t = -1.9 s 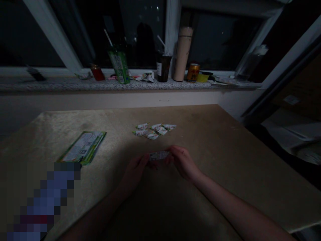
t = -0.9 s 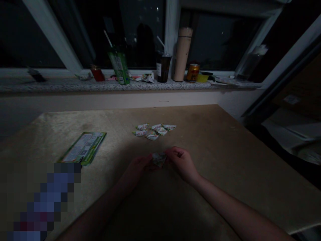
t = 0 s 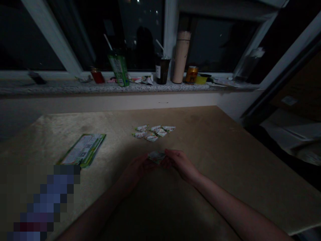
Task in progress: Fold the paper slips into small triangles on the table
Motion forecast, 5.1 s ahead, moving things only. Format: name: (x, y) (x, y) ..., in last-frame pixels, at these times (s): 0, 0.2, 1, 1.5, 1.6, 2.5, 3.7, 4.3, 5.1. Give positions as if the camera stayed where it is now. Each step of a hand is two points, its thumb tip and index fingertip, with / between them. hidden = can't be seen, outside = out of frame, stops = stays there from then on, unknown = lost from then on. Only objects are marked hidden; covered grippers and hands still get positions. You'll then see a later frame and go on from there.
small folded paper triangle: (156, 157) (156, 156) (158, 155) (161, 154) (161, 151) (174, 136) (175, 132) (175, 133) (176, 135)
left hand: (150, 155)/(156, 156) (149, 152)/(156, 155) (150, 154)/(155, 153) (152, 153)/(154, 153) (153, 151)/(154, 152) (167, 133)/(167, 136) (169, 133)/(170, 132) (168, 134)/(170, 134) (145, 153)/(148, 155)
right hand: (165, 150)/(162, 162) (166, 149)/(163, 159) (167, 149)/(165, 158) (171, 146)/(171, 156) (171, 145)/(170, 154) (182, 131)/(182, 137) (181, 129)/(180, 133) (183, 129)/(181, 129) (166, 144)/(163, 146)

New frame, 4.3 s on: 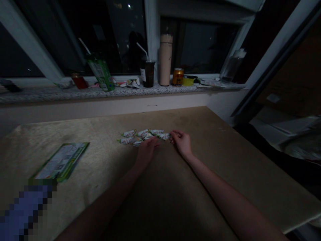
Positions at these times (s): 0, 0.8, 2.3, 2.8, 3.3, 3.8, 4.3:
green and white printed paper slip: (62, 161) (62, 161) (62, 165) (70, 162) (72, 162) (79, 161) (94, 164)
left hand: (156, 139)/(159, 138) (131, 161)/(135, 162) (77, 173)/(70, 170) (82, 174)/(80, 164) (85, 174)/(83, 163) (90, 179)/(79, 159) (101, 177)/(107, 164)
right hand: (172, 132)/(171, 132) (154, 150)/(151, 151) (79, 181)/(75, 160) (82, 179)/(78, 161) (86, 179)/(81, 167) (96, 171)/(94, 169) (113, 171)/(109, 169)

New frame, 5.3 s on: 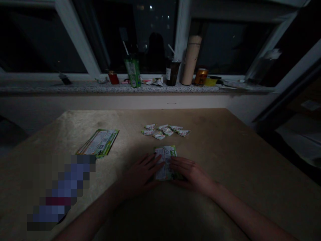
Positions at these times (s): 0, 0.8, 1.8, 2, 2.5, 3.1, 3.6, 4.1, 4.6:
left hand: (159, 183)/(165, 164) (154, 175)/(164, 162) (157, 182)/(164, 164) (156, 181)/(159, 167) (154, 178)/(157, 160) (165, 188)/(169, 166) stops
right hand: (173, 183)/(168, 168) (176, 188)/(169, 166) (176, 180)/(171, 170) (174, 169)/(171, 166) (170, 154)/(173, 153) (170, 154)/(170, 151) (171, 153)/(167, 151) (171, 153)/(167, 151) (171, 152)/(169, 149)

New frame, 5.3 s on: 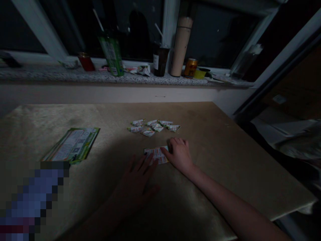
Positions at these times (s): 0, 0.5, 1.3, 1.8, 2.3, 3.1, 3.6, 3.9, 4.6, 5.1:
green and white printed paper slip: (157, 155) (157, 154) (156, 154) (157, 154) (155, 150) (153, 147) stops
left hand: (158, 186)/(159, 163) (161, 188)/(159, 161) (156, 193)/(154, 165) (158, 194)/(156, 165) (156, 188)/(154, 162) (154, 185)/(153, 159) (153, 185)/(152, 159) (152, 185)/(152, 159) (152, 183)/(152, 158) (150, 182)/(152, 158)
right hand: (163, 149)/(169, 148) (162, 187)/(158, 162) (161, 188)/(156, 163) (161, 187)/(154, 165) (160, 179)/(154, 161) (157, 172)/(152, 159) (157, 171)/(154, 157) (159, 168)/(156, 156) (166, 163)/(161, 156) (166, 162)/(160, 156)

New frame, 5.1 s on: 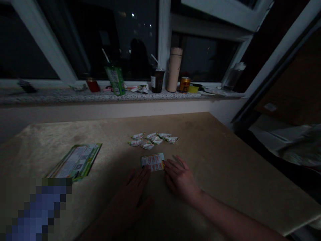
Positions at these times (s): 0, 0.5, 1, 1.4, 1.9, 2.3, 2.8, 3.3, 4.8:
green and white printed paper slip: (153, 162) (154, 165) (154, 165) (155, 167) (152, 173) (154, 172) (156, 175) (156, 170) (155, 169)
left hand: (151, 197)/(153, 172) (152, 200)/(152, 173) (153, 200)/(155, 175) (145, 194)/(152, 175) (147, 192)/(151, 180) (148, 186)/(154, 180) (147, 186)/(156, 181) (147, 189)/(156, 172) (153, 202)/(158, 173)
right hand: (166, 175)/(161, 169) (161, 181)/(158, 173) (161, 182)/(157, 175) (166, 186)/(159, 168) (163, 190)/(160, 183) (161, 190)/(157, 180) (161, 189)/(158, 182) (161, 176)/(161, 178) (158, 163)/(158, 163)

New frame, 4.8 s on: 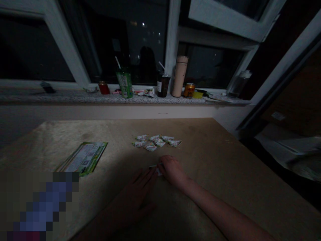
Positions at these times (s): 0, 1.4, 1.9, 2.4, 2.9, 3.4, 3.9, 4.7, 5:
right hand: (160, 165)/(160, 165) (160, 163)/(160, 164) (160, 163)/(160, 164) (161, 163)/(160, 164) (161, 168)/(157, 163) (164, 185)/(158, 177) stops

